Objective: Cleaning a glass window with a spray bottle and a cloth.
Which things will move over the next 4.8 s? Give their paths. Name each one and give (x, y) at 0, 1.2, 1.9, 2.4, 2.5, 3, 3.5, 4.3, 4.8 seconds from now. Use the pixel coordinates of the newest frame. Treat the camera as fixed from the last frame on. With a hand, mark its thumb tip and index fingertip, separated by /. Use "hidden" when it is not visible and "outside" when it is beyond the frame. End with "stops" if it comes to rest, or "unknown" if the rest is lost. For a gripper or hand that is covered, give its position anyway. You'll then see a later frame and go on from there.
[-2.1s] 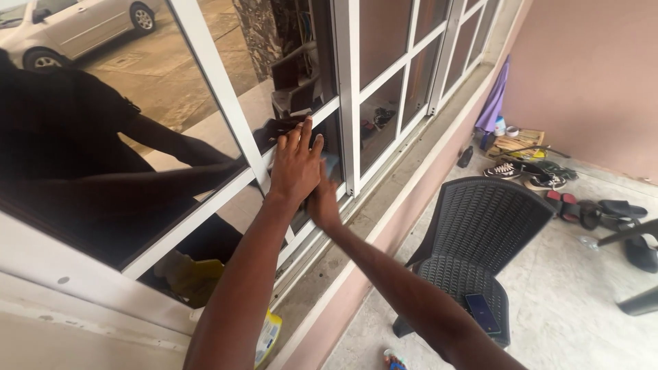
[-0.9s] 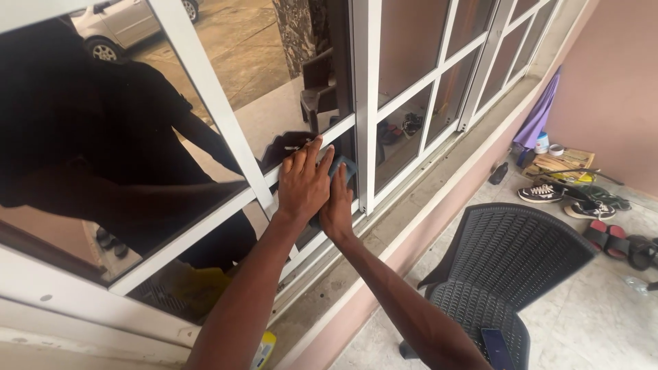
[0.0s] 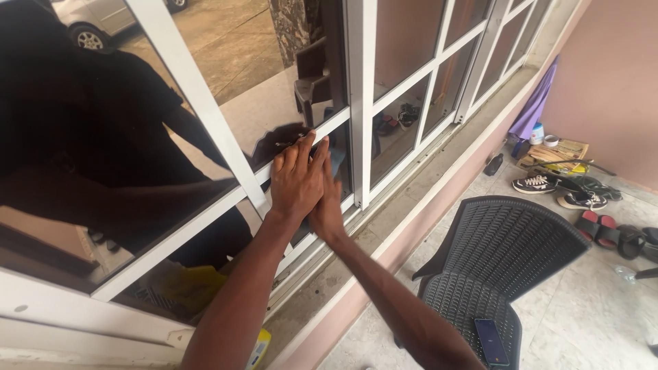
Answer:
dark blue cloth: (333, 169) (334, 150) (335, 142) (334, 140) (334, 143) (330, 151) (331, 150) (340, 150) (341, 149)
right hand: (304, 187)/(313, 157) (330, 157)/(353, 123) (332, 158)/(349, 123) (329, 151)/(351, 120) (330, 157)/(350, 125) (315, 161)/(337, 126) (298, 170)/(327, 139) (300, 177)/(316, 144) (308, 177)/(334, 144)

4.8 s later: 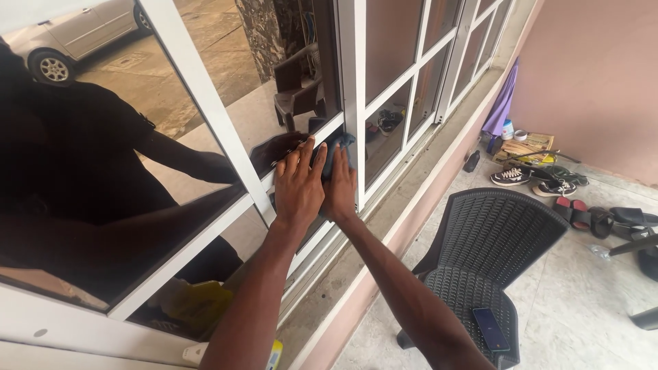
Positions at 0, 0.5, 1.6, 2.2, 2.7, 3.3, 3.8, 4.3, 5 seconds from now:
dark blue cloth: (340, 152) (338, 158) (333, 191) (332, 154) (331, 187) (332, 180) (332, 175) (327, 181) (322, 167)
left hand: (313, 174)/(322, 145) (316, 171)/(320, 145) (313, 170)/(321, 147) (315, 169)/(321, 146) (313, 170)/(319, 146) (318, 174)/(322, 150) (316, 173)/(321, 152) (307, 170)/(318, 145) (278, 163)/(284, 126)
right hand: (311, 182)/(334, 148) (314, 188)/(338, 156) (327, 202)/(339, 178) (327, 164)/(336, 154) (316, 205)/(322, 187) (307, 200)/(320, 178) (311, 197)/(326, 172) (315, 206)/(319, 182) (320, 186)/(324, 161)

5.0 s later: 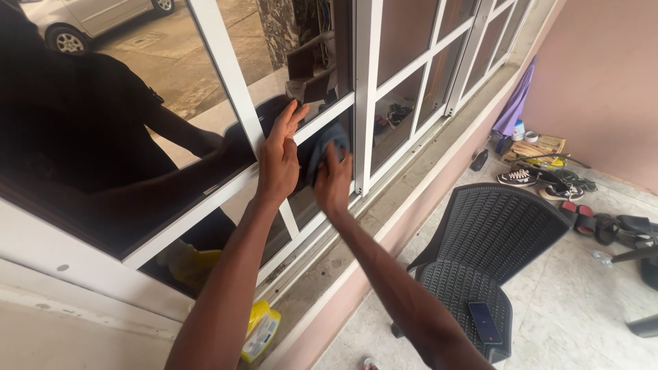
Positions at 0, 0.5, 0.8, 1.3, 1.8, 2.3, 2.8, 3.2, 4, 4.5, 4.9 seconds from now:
dark blue cloth: (328, 148) (323, 146) (326, 152) (327, 159) (323, 160) (318, 165) (322, 170) (323, 172) (324, 158) (325, 160) (326, 167)
left hand: (286, 137)/(294, 102) (286, 139)/(292, 104) (287, 139)/(293, 106) (289, 137)/(294, 103) (294, 138)/(296, 106) (300, 141)/(304, 109) (298, 144)/(305, 113) (298, 143)/(305, 111) (297, 142)/(303, 111) (306, 145)/(309, 117) (307, 148)/(308, 119)
right hand: (325, 166)/(330, 142) (319, 165)/(324, 137) (318, 169)/(322, 144) (322, 176)/(324, 154) (318, 179)/(320, 157) (314, 186)/(313, 164) (318, 185)/(327, 164) (319, 187)/(325, 166) (319, 176)/(322, 154) (315, 178)/(323, 157) (314, 183)/(324, 162)

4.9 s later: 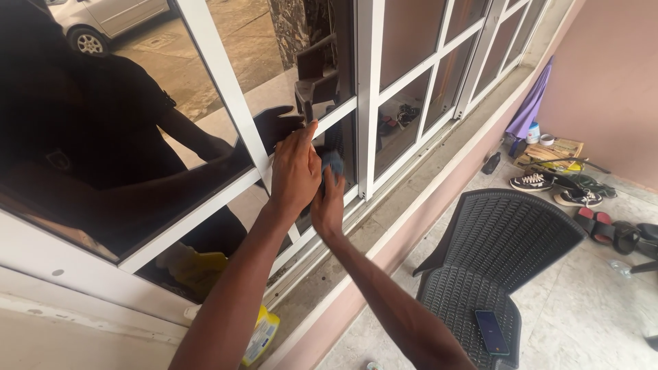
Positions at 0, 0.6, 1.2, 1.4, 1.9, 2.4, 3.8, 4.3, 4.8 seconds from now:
dark blue cloth: (331, 169) (342, 160) (336, 181) (347, 165) (346, 183) (340, 192) (346, 195) (337, 203) (323, 208)
left hand: (311, 150)/(312, 121) (315, 152)/(323, 126) (325, 166)/(329, 147) (326, 181)/(331, 162) (326, 186)/(332, 166) (323, 182)/(332, 165) (325, 185)/(331, 166) (323, 186)/(332, 167) (323, 179)/(333, 159)
right hand: (318, 184)/(329, 163) (335, 173)/(348, 155) (324, 190)/(337, 171) (338, 176)/(350, 160) (339, 190)/(354, 177) (329, 203)/(342, 186) (346, 199)/(355, 189) (327, 212)/(343, 199) (309, 216)/(328, 198)

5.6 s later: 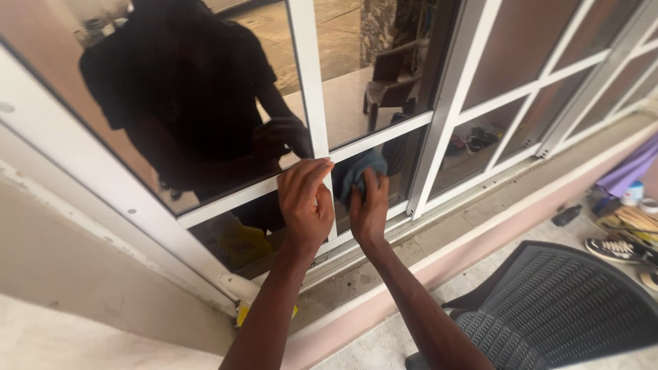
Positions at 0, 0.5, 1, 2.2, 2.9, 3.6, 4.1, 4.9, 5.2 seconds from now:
dark blue cloth: (363, 173) (380, 154) (345, 169) (349, 197) (358, 188) (368, 165) (362, 146) (313, 180) (325, 176)
left hand: (320, 179)/(329, 164) (316, 183)/(322, 162) (314, 186)/(318, 174) (318, 192)/(323, 196) (333, 192)/(342, 192) (337, 193)/(346, 195) (337, 188)/(344, 183) (277, 201)/(281, 195) (266, 212)/(270, 205)
right hand: (354, 194)/(355, 171) (377, 168)/(385, 145) (349, 189)/(346, 166) (346, 216)/(346, 197) (363, 218)/(349, 198) (370, 194)/(360, 169) (372, 169)/(352, 152) (317, 210)/(305, 185) (327, 199)/(315, 179)

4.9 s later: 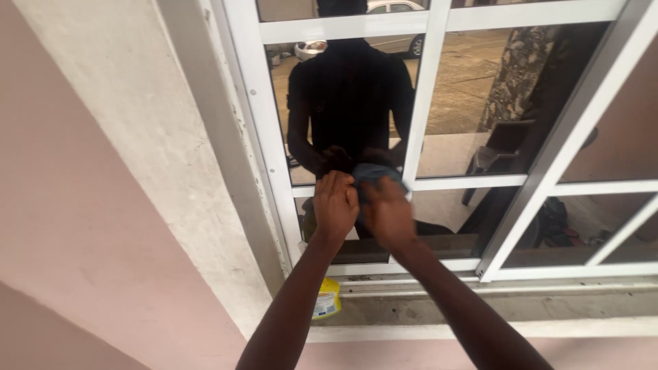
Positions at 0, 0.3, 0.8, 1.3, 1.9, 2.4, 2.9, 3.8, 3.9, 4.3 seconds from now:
dark blue cloth: (377, 183) (387, 182) (378, 178) (362, 177) (378, 131) (368, 118) (355, 118) (358, 96) (340, 97) (332, 97)
left hand: (346, 187)/(351, 183) (335, 192)/(340, 187) (335, 190)/(340, 181) (331, 191)/(336, 186) (328, 191)/(335, 190) (313, 175)/(318, 167) (310, 117)/(313, 98) (282, 64)/(290, 33) (278, 65)/(290, 32) (271, 61)/(283, 35)
right hand: (373, 207)/(370, 184) (383, 200)/(379, 182) (360, 197)/(371, 176) (362, 196)/(352, 169) (371, 153)/(372, 130) (365, 144)/(376, 92) (362, 140)/(344, 106) (357, 124)/(347, 79) (350, 121)/(337, 77) (339, 125)/(322, 80)

